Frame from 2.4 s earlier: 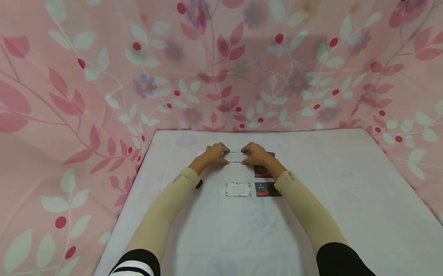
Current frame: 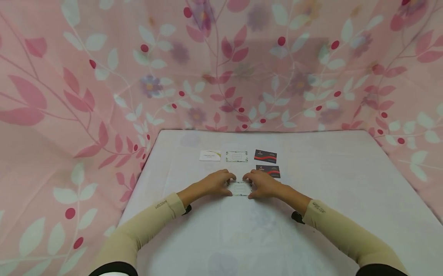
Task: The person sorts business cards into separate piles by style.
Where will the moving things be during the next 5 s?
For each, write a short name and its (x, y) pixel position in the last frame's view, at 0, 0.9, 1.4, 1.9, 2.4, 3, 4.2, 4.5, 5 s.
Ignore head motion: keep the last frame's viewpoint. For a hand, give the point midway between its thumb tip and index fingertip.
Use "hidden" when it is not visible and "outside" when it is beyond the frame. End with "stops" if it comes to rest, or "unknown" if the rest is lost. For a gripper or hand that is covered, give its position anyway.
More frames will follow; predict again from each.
white floral-border business card: (239, 189) (239, 182) (237, 174) (238, 162) (237, 154) stops
left hand: (233, 189) (232, 183) (230, 176) (231, 162) (231, 156) (231, 158) (230, 158) (230, 159) (235, 157)
right hand: (244, 190) (243, 178) (242, 175) (242, 163) (241, 155) (240, 157) (241, 158) stops

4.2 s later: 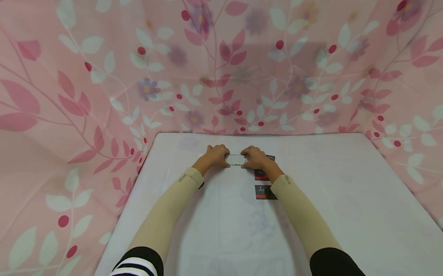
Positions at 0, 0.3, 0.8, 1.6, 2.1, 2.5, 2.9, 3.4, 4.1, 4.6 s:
left hand: (228, 161) (228, 162) (233, 160) (254, 154) (257, 159) (257, 161) (255, 163) (255, 163) (250, 155) (260, 169)
right hand: (240, 161) (240, 161) (242, 159) (271, 158) (269, 162) (269, 163) (268, 161) (267, 162) (268, 162) (272, 163)

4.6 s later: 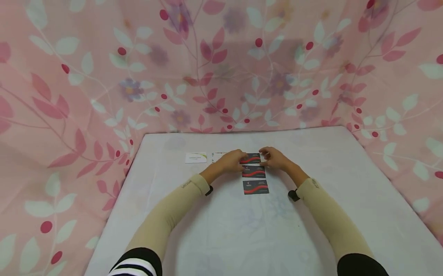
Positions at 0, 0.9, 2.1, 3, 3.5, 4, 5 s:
black business card with red wave: (253, 172) (252, 173) (251, 158) stops
right hand: (259, 159) (258, 172) (255, 158) (254, 160) (255, 159) (255, 159) (258, 162)

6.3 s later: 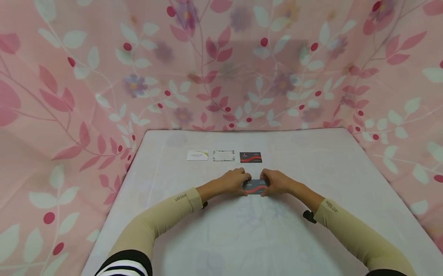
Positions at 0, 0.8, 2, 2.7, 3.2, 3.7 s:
black business card with red wave: (255, 186) (254, 181) (252, 164) (252, 157) stops
left hand: (248, 188) (247, 183) (246, 165) (246, 158) stops
right hand: (260, 188) (258, 179) (255, 166) (255, 159) stops

